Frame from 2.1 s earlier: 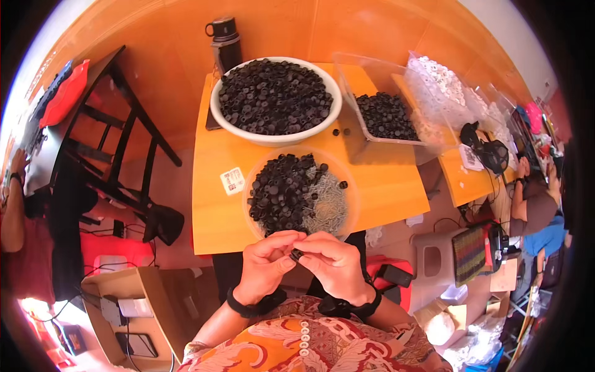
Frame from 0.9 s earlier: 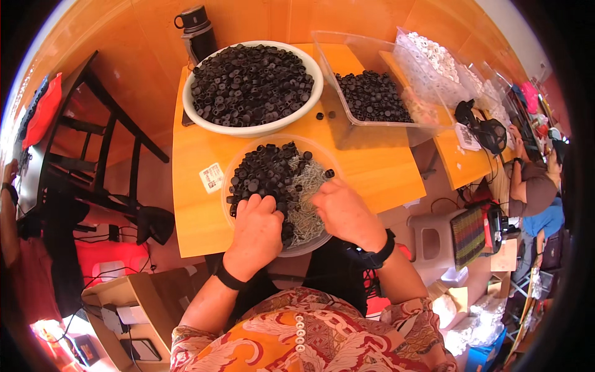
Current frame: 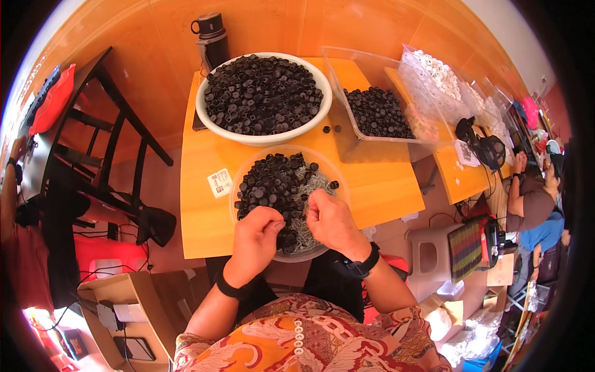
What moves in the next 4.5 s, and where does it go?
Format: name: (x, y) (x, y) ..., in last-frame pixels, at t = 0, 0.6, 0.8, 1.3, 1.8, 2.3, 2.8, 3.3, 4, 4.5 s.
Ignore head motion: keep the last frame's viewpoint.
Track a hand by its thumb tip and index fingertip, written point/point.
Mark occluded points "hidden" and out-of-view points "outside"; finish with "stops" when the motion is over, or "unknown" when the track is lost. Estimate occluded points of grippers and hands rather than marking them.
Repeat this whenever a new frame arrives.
small black plastic insert: hidden (278, 231) (281, 234) (291, 232) (310, 230) (305, 239) hidden hidden (309, 232) (298, 237)
small metal spring: hidden (307, 218) (311, 220) (311, 226) (316, 226) (316, 233) (304, 236) (308, 232) (313, 227) hidden
left hand: (279, 225)/(281, 221) (272, 236)/(274, 222) (274, 239)/(277, 224) (287, 240)/(289, 222) (309, 232)/(313, 225) (303, 245)/(307, 231) (302, 245)/(305, 239) (306, 239)/(310, 233) (308, 239)/(309, 226) (296, 244)/(297, 231)
right hand: (313, 211)/(312, 209) (314, 216)/(311, 215) (316, 217)/(313, 214) (318, 221)/(314, 220) (322, 227)/(321, 221) (323, 232)/(320, 225) (311, 237)/(309, 230) (316, 235)/(315, 232) (322, 232)/(317, 224) (311, 242)/(309, 235)

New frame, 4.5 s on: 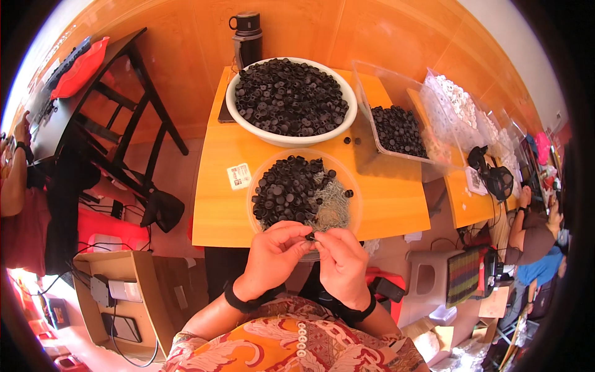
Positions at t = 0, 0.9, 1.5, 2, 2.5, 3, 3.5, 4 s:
small black plastic insert: (310, 236) (298, 255) (291, 265) (282, 265) (274, 254) (263, 247) (290, 247) (299, 249)
small metal spring: hidden hidden hidden hidden (277, 253) (261, 245) hidden hidden
left hand: (306, 243)/(310, 231) (295, 260)/(297, 248) (288, 272)/(290, 261) (279, 270)/(281, 261) (269, 259)/(271, 250) (255, 251)/(260, 239) (281, 249)/(288, 242) (291, 253)/(297, 243)
right hand: (322, 242)/(321, 235) (309, 261)/(305, 251) (298, 267)/(294, 256) (291, 272)/(284, 257) (294, 262)/(289, 239) (285, 233)/(283, 222) (313, 251)/(311, 235) (315, 252)/(315, 237)

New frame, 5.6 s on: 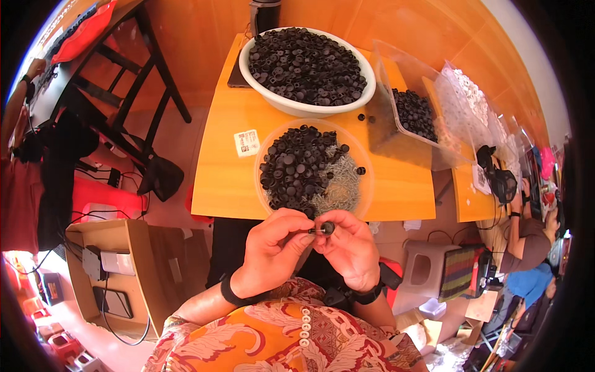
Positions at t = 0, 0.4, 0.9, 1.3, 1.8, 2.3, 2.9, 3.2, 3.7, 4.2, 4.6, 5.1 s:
round black plastic cap: (327, 228) (323, 228) (319, 229) (317, 230) (319, 234) (320, 236) (317, 248) (316, 249) (316, 248) (311, 246) (310, 249) (308, 243)
left hand: (308, 236)/(310, 225) (312, 239)/(314, 229) (308, 236)/(310, 226) (305, 235)/(307, 226) (310, 242)/(312, 234) (315, 249)/(314, 237) (313, 255)/(309, 239) (311, 258)/(311, 241) (314, 252)/(326, 234) (307, 255)/(317, 231) (307, 258)/(317, 234) (302, 251)/(305, 241)
right hand: (339, 229)/(324, 217) (334, 232)/(322, 218) (323, 237)/(322, 220) (321, 237)/(320, 219) (323, 240)/(320, 224) (325, 242)/(320, 226) (324, 250)/(317, 239) (322, 254)/(314, 242) (322, 252)/(315, 243) (318, 250)/(311, 238) (316, 254)/(313, 241) (311, 250)/(308, 235)

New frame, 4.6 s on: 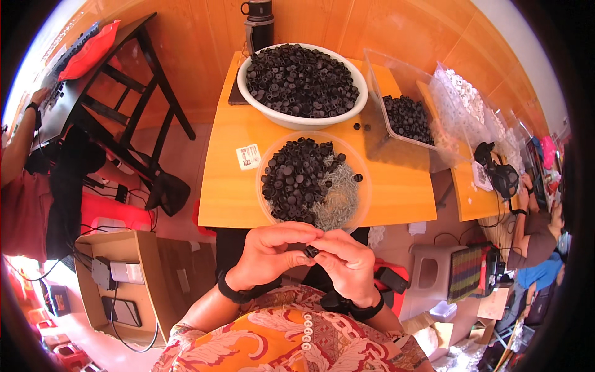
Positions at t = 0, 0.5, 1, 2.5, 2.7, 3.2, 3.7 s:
round black plastic cap: (311, 251) (309, 246) (311, 256) hidden hidden hidden (284, 287)
left hand: (308, 259)/(316, 236) (304, 254)/(305, 244) (302, 259)/(310, 255) (303, 276)/(309, 263) (302, 273)/(310, 260) (286, 259)/(293, 254) (265, 269)/(260, 250)
right hand: (317, 257)/(313, 244) (312, 254)/(309, 239) (316, 256)/(310, 247) (311, 262)/(306, 254) (311, 262)/(305, 251) (295, 259)/(291, 250) (295, 294)/(274, 282)

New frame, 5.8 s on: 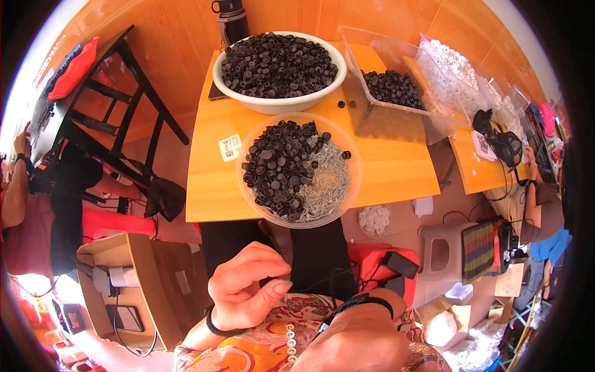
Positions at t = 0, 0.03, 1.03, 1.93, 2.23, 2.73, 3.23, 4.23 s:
left hand: (292, 287)/(285, 269) (292, 287)/(285, 269) (279, 276)/(289, 264) (280, 282)/(273, 257) (287, 280)/(283, 259) (291, 280)/(287, 259) (294, 279)/(288, 258) (288, 273)/(288, 257)
right hand: outside outside (295, 277)/(291, 257) outside outside outside outside outside

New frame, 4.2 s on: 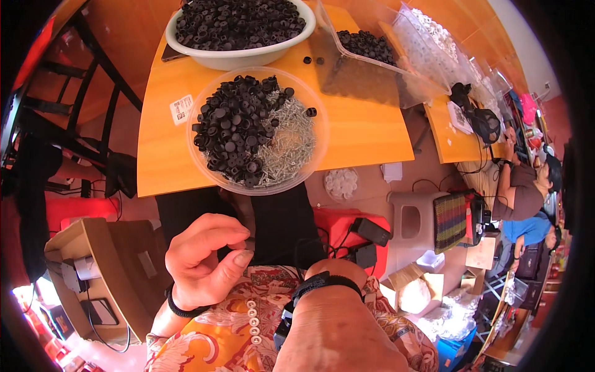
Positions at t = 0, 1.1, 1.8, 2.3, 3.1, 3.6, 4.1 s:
small black plastic insert: hidden hidden hidden (226, 203) (234, 228) (231, 234) (225, 221)
round black plastic cap: hidden (294, 210) (251, 204) hidden hidden hidden hidden
left hand: (247, 254)/(245, 235) (219, 242)/(244, 219) (247, 217)/(251, 196) (215, 209)/(226, 192) (229, 233)/(230, 214) (221, 238)/(232, 220) (212, 225)/(226, 213)
right hand: outside (311, 202)/(297, 198) (257, 211)/(254, 193) (253, 215)/(252, 201) (246, 237)/(244, 229) (247, 237)/(240, 232) (246, 235)/(242, 213)

